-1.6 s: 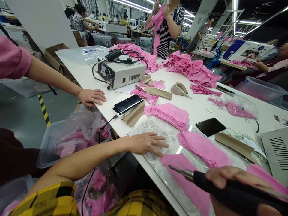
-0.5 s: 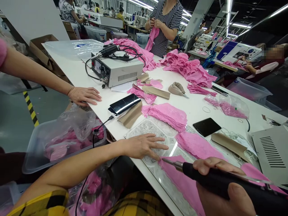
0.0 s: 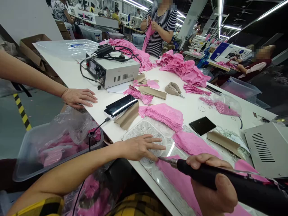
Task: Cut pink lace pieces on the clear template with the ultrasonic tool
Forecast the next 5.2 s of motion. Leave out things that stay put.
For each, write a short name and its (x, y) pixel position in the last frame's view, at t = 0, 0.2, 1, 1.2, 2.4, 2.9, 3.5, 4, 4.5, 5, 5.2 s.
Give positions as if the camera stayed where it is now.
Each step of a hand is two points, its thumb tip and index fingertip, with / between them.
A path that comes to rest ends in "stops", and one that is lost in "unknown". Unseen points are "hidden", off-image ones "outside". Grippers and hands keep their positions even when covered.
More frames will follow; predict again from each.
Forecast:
black handheld ultrasonic tool: (227, 182) (237, 184) (272, 190) (268, 187) (254, 186) (250, 187) outside outside outside outside outside
left hand: (147, 153)/(157, 162) (145, 151)/(156, 161) (164, 172)/(171, 170) (160, 171)/(169, 169) (151, 173)/(159, 168) (150, 174)/(158, 169) (168, 163)/(175, 163) (172, 162)/(177, 162) (170, 161)/(178, 162) (168, 159)/(177, 161) (170, 162)/(181, 164)
right hand: (217, 173)/(208, 165) (224, 172)/(216, 164) (249, 171)/(240, 163) (248, 172)/(239, 163) (238, 172)/(231, 166) (231, 172)/(223, 165) (284, 196)/(270, 186) (268, 186)/(259, 178) outside/(280, 191) (285, 193)/(272, 186) outside

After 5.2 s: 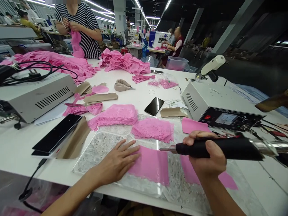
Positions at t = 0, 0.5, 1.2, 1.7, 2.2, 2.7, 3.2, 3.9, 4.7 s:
black handheld ultrasonic tool: (223, 149) (239, 158) (237, 155) (243, 161) (242, 161) (248, 163) (245, 163) (266, 151) (258, 148)
left hand: (132, 162)/(142, 157) (168, 172)/(171, 163) (169, 172)/(172, 167) (171, 193)/(174, 185) (171, 192)/(175, 184) (169, 196)/(173, 189) (169, 198)/(174, 190) (198, 192)/(198, 177) (198, 187)/(194, 166)
right hand: (206, 142)/(199, 139) (224, 149)/(214, 144) (218, 147)/(210, 143) (233, 153)/(219, 149) (227, 155)/(216, 150) (230, 156)/(218, 153) (227, 159)/(216, 156) (248, 142)/(237, 139) (239, 140)/(228, 136)

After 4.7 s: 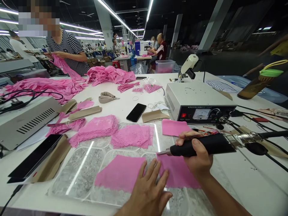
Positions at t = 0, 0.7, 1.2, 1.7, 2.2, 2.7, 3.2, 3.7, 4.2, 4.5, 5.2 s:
black handheld ultrasonic tool: (208, 145) (215, 149) (209, 149) (212, 154) (246, 150) (228, 147) (235, 147) (242, 149) (262, 152) (261, 150) outside
left hand: (172, 193)/(169, 171) (171, 205)/(170, 184) (170, 207)/(170, 187) (171, 208)/(171, 189) (165, 195)/(169, 181) (160, 175)/(164, 162) (160, 174)/(164, 162) (159, 173)/(164, 162) (159, 173)/(164, 161) (159, 173)/(164, 161) (192, 186)/(196, 180)
right hand: (193, 139)/(186, 137) (201, 144)/(194, 141) (193, 145)/(188, 145) (199, 151)/(191, 149) (226, 144)/(216, 141) (211, 141)/(204, 139) (219, 141)/(213, 139) (222, 141)/(216, 141) (242, 143)/(234, 141) (241, 142)/(234, 141) outside

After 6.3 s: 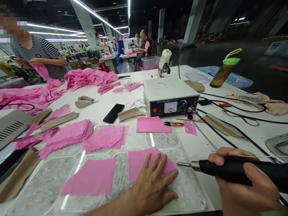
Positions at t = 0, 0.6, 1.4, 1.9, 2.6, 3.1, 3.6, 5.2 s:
black handheld ultrasonic tool: (245, 172) (243, 171) (234, 169) (226, 164) (228, 168) (219, 162) (213, 156) hidden
pink lace fabric piece: (150, 165) (150, 165) (150, 165) (150, 165) (150, 165) (150, 165) (150, 165) (107, 169)
left hand: (178, 198)/(177, 171) (177, 198)/(178, 172) (179, 201)/(179, 171) (180, 202)/(179, 171) (160, 171)/(164, 160) (163, 171)/(166, 159) (163, 171)/(165, 159) (83, 174)/(85, 171)
right hand: (241, 165)/(242, 163) (237, 164)/(234, 160) (237, 163)/(227, 158) (216, 158)/(210, 152) (221, 160)/(212, 154) (216, 157)/(211, 151) (202, 152)/(197, 145) (126, 201)/(128, 191)

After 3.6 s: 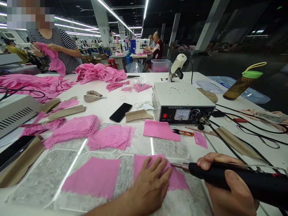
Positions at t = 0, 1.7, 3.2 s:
pink lace fabric piece: (158, 171) (106, 172) (100, 180)
left hand: (170, 182)/(173, 168) (87, 171)/(88, 168) (76, 179)/(84, 173)
right hand: (224, 171)/(217, 162) (131, 209)/(133, 197) (111, 194)/(115, 201)

